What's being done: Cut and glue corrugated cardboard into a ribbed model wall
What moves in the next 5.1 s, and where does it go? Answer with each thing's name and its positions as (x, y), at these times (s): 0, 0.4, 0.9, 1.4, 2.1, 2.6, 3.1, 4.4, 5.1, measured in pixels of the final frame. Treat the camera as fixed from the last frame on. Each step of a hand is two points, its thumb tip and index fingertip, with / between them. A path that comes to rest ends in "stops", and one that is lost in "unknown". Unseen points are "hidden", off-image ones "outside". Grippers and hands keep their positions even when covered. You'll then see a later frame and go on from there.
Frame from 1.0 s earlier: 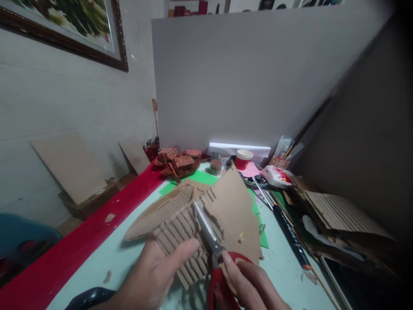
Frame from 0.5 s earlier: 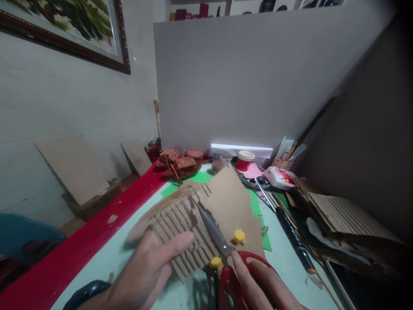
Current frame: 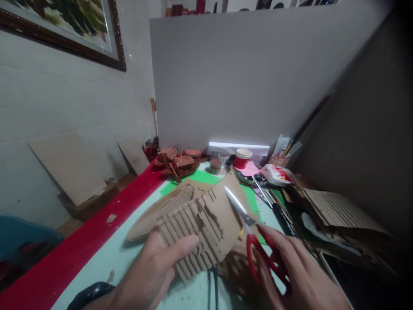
corrugated cardboard piece: (200, 226) (197, 222) (202, 215) (201, 210) (204, 215) (191, 215) (193, 211) (199, 228) (208, 224)
red-handled scissors: hidden (261, 246) (250, 250) stops
left hand: (193, 229)/(175, 203) (193, 227)/(179, 200) (201, 239)/(206, 215) (195, 231)/(207, 222) (186, 219)/(189, 224) (175, 203)/(175, 220) (173, 200)/(182, 199) (193, 224)/(192, 223) (186, 216)/(186, 217)

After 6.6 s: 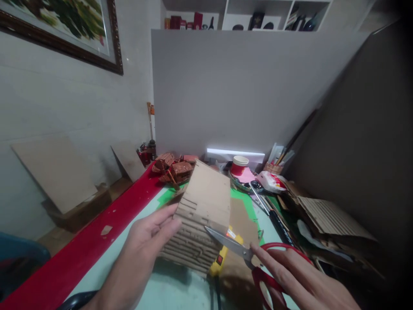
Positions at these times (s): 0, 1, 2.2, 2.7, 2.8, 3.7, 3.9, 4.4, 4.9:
corrugated cardboard piece: (201, 217) (220, 235) (230, 260) (233, 272) (233, 272) (229, 284) (232, 286) (235, 281) (216, 247)
red-handled scissors: hidden hidden (272, 263) (289, 267) (289, 267) (289, 267) (289, 267) (289, 267) (276, 261)
left hand: (180, 215)/(186, 200) (205, 239)/(211, 222) (213, 255)/(217, 239) (227, 280)/(239, 260) (229, 284)/(240, 262) (230, 279)/(231, 253) (235, 284)/(232, 257) (220, 267)/(219, 245) (198, 232)/(198, 215)

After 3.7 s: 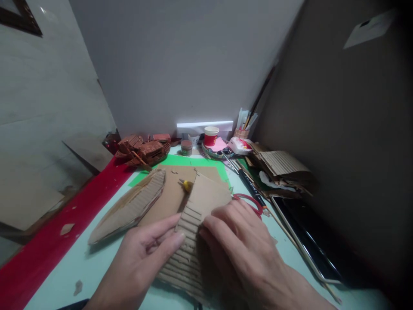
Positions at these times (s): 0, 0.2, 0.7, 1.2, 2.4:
corrugated cardboard piece: (195, 234) (197, 235) (200, 231) (184, 209) (153, 209)
red-handled scissors: (247, 203) (247, 203) (247, 203) (242, 207) (233, 204)
left hand: (193, 230)/(197, 210) (197, 232)/(197, 212) (185, 224)/(186, 207) (162, 201)/(166, 187) (136, 178)/(152, 176)
right hand: (211, 230)/(203, 233) (218, 232)/(207, 237) (261, 187)/(259, 187) (246, 204)/(241, 204) (232, 216)/(219, 190)

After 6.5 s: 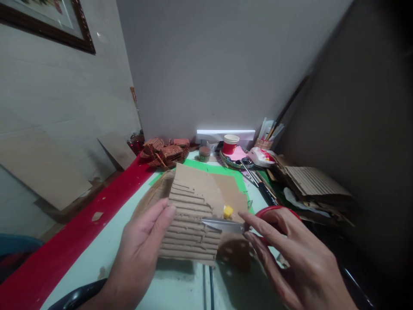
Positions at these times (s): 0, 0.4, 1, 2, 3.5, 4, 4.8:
corrugated cardboard piece: hidden (194, 211) (197, 221) (194, 234) (196, 230) (196, 228) (202, 235)
red-handled scissors: (250, 229) (245, 231) (235, 242) (256, 236) (229, 214) stops
right hand: (257, 236)/(242, 218) (251, 242)/(235, 218) (232, 239)/(225, 235) (258, 232)/(262, 245) (228, 241)/(219, 253) (208, 248)/(200, 242) (220, 254)/(206, 260)

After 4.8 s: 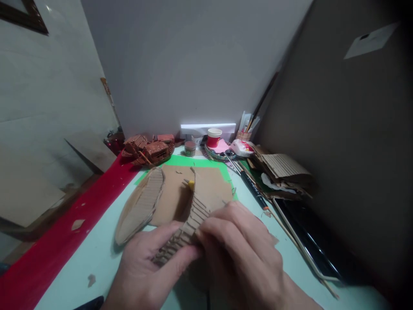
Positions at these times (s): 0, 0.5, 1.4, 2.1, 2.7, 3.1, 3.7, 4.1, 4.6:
corrugated cardboard piece: (194, 224) (190, 222) (189, 219) (183, 205) (184, 218) (181, 224) (173, 217) (180, 219) (175, 224)
left hand: (199, 241)/(201, 252) (189, 218)/(187, 202) (181, 214)/(174, 192) unknown
right hand: (211, 236)/(200, 244) (221, 235)/(215, 231) (222, 227)/(217, 231) (219, 220)/(230, 243) (234, 206)/(226, 209) (234, 236)/(203, 227) (224, 225)/(218, 222) (215, 234)/(202, 238) (221, 243)/(204, 225)

